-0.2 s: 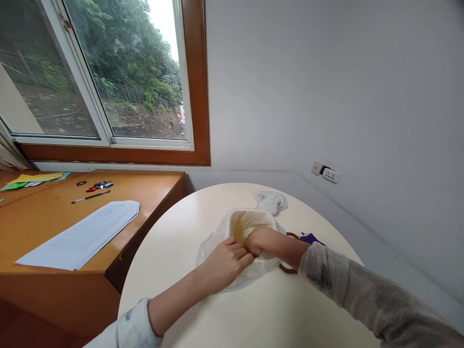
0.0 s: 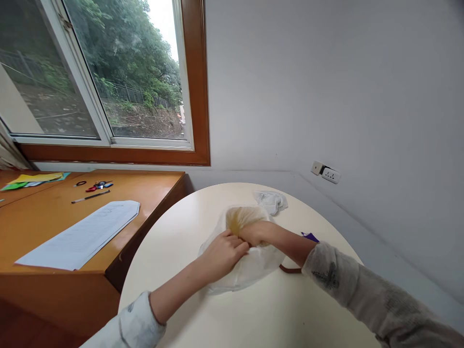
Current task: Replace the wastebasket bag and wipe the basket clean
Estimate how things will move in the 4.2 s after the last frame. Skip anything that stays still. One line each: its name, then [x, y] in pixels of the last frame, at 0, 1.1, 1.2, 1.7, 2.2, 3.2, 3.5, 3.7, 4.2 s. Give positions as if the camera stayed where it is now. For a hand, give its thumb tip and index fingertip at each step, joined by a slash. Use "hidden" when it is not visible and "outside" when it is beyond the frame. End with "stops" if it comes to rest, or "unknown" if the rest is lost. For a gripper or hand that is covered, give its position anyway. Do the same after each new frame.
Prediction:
small wastebasket lined with white plastic bag: [243, 251] [245, 246] [244, 246] [237, 242] [237, 236] stops
brown square rim ring: [291, 263] [291, 263] [291, 263] [291, 263] [289, 244] [279, 221] [275, 221] [274, 221] [263, 225]
left hand: [247, 251]/[246, 254] [244, 250]/[220, 211] [245, 249]/[219, 211] [234, 239]/[210, 209] [223, 231]/[202, 207] [225, 233]/[210, 209] [224, 232]/[209, 209] [225, 234]/[211, 210] [222, 235]/[223, 226]
right hand: [246, 245]/[246, 245] [256, 248]/[266, 208] [254, 248]/[264, 209] [252, 242]/[264, 207] [280, 258]/[286, 262] [283, 247]/[281, 243] [281, 249]/[278, 242] [280, 250]/[276, 244] [273, 257]/[268, 250]

